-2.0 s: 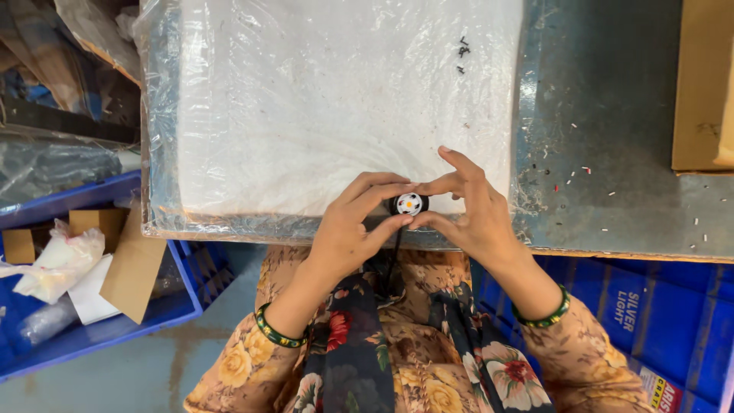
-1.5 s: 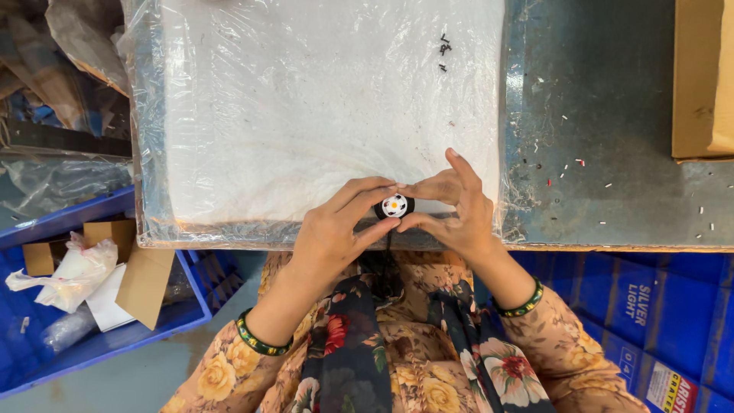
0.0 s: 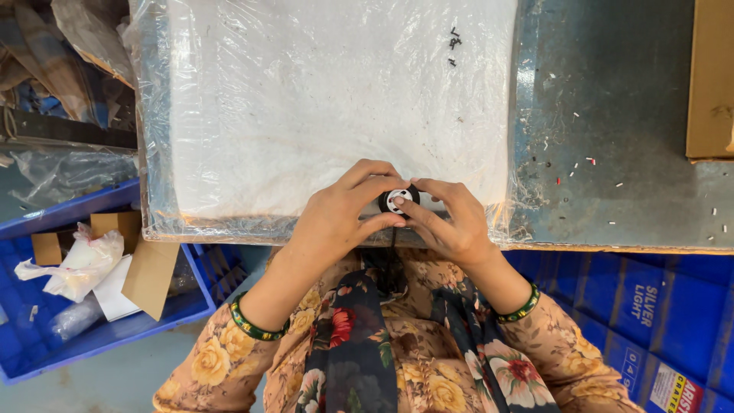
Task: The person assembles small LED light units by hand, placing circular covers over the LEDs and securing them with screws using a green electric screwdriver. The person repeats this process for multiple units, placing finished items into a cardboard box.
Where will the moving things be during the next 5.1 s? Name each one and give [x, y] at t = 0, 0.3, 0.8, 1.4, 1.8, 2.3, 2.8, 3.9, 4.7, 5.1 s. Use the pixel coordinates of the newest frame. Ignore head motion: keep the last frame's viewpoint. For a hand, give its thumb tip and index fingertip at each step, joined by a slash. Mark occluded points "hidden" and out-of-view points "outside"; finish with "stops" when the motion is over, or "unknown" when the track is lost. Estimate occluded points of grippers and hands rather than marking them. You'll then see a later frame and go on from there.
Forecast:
right hand: [402, 215]/[398, 197] [409, 223]/[435, 179] [412, 219]/[435, 178] [449, 72]/[453, 70] [446, 68]/[451, 68] [455, 13]/outside [635, 33]/outside outside/[600, 174] outside/[602, 184] outside/[596, 184]

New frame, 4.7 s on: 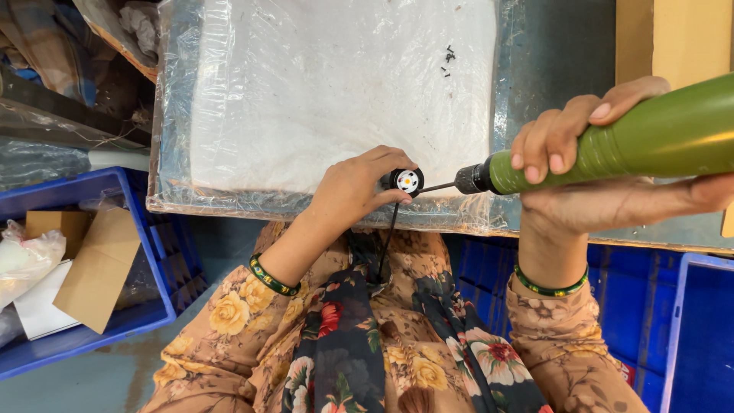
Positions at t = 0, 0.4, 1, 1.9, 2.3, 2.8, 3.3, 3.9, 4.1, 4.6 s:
green electric screwdriver: [608, 143] [608, 143] [586, 164] [653, 116] [723, 100] outside outside outside outside outside
small black screw: [443, 69] [443, 69] [443, 69] [443, 69] [443, 69] hidden hidden [423, 178] stops
left hand: [411, 201]/[410, 166] [412, 200]/[410, 165] [410, 198]/[409, 165] [411, 200]/[409, 161] [402, 127]/[394, 94] [433, 66]/[440, 65] [377, 124]/[380, 112] [417, 179]/[407, 155] stops
right hand: outside/[596, 142] outside/[592, 142] [690, 238]/[539, 145] outside/[626, 121] outside/[653, 112] outside/[646, 138] outside/[620, 136] outside/[673, 136] outside/[667, 141] outside/[661, 142]

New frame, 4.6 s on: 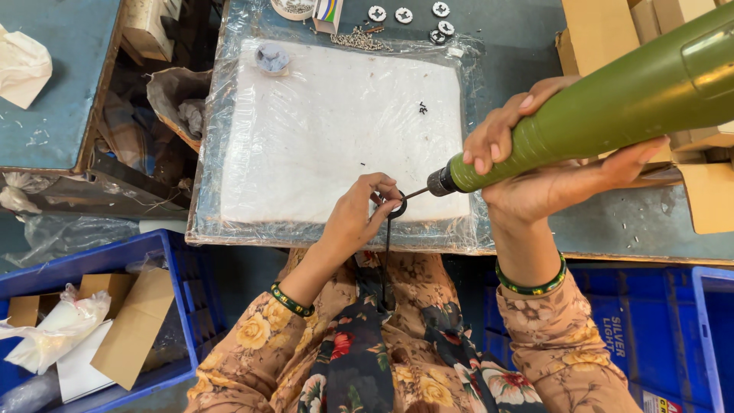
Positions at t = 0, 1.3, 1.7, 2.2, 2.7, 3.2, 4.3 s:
green electric screwdriver: [579, 117] [524, 92] [508, 90] [510, 106] [579, 77] [572, 89] [559, 91]
small black screw: [364, 164] [364, 164] [364, 164] [364, 164] [364, 163] [365, 162] [392, 193]
left hand: [397, 202]/[388, 179] [402, 223]/[393, 183] [402, 224]/[394, 186] [401, 222]/[392, 184] [379, 199]/[368, 155] [364, 166]/[361, 163] [385, 201]/[383, 196]
right hand: [684, 156]/[527, 128] [551, 136]/[461, 116] [536, 132]/[447, 116] [536, 142]/[446, 123] [638, 114]/[519, 92] [622, 128]/[505, 110] [619, 129]/[495, 106]

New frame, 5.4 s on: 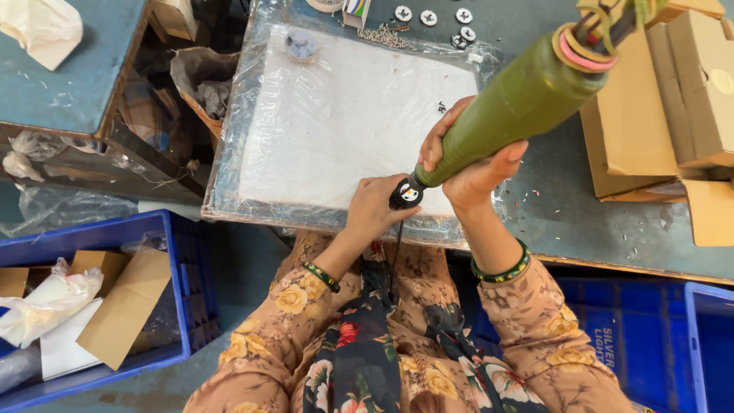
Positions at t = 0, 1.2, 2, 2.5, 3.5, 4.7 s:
black round LED light unit with cable: [407, 195] [408, 196] [409, 196] [412, 193] [400, 200] [499, 256]
green electric screwdriver: [510, 109] [579, 131] [550, 120] [548, 123] outside outside
left hand: [419, 211]/[410, 178] [420, 211]/[410, 183] [420, 211]/[410, 181] [422, 208]/[412, 178] [410, 214]/[401, 185] [496, 286]/[491, 234]
right hand: [535, 154]/[452, 128] [605, 169]/[514, 136] [583, 163]/[499, 135] [569, 164]/[498, 136] [447, 194]/[453, 178] [474, 270]/[507, 243]

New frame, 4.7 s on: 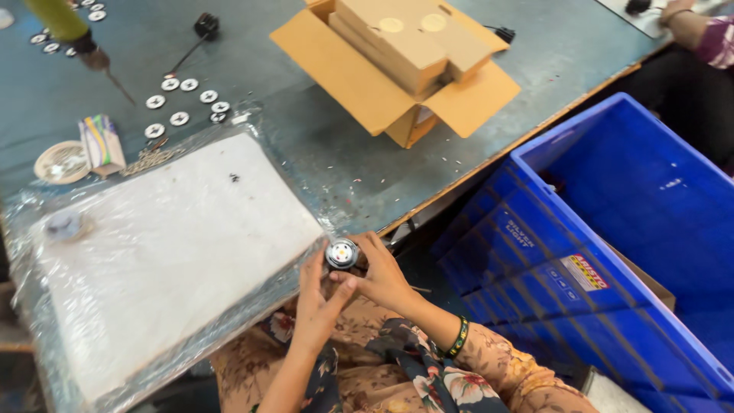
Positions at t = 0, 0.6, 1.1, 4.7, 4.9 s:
black round LED light unit with cable: [341, 255] [412, 229] [471, 199] [557, 13] [497, 81]
left hand: [354, 279]/[327, 242] [351, 258]/[342, 239] [310, 243]/[293, 223] unknown
right hand: [335, 279]/[344, 237] [401, 242]/[409, 214] [456, 206]/[470, 187] [558, 8]/outside [494, 74]/[508, 64]

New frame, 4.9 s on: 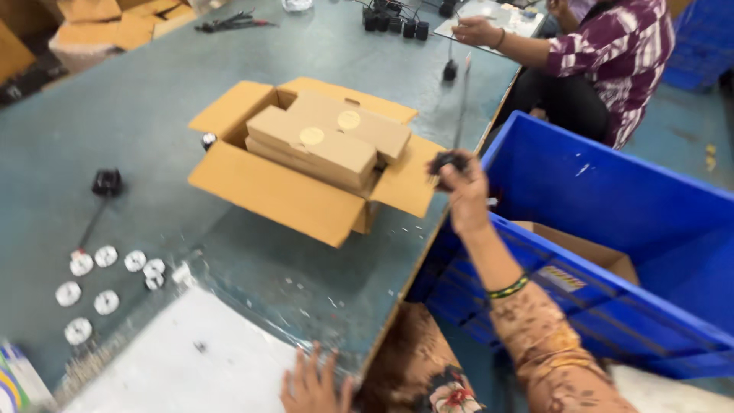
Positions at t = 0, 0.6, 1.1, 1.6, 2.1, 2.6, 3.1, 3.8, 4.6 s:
black round LED light unit with cable: [450, 169] [429, 339] outside outside outside outside outside outside outside
left hand: [351, 376]/[333, 350] outside/[338, 392] outside outside outside outside outside outside outside
right hand: [446, 166]/[452, 150] [422, 354]/[420, 328] outside outside outside outside outside outside outside

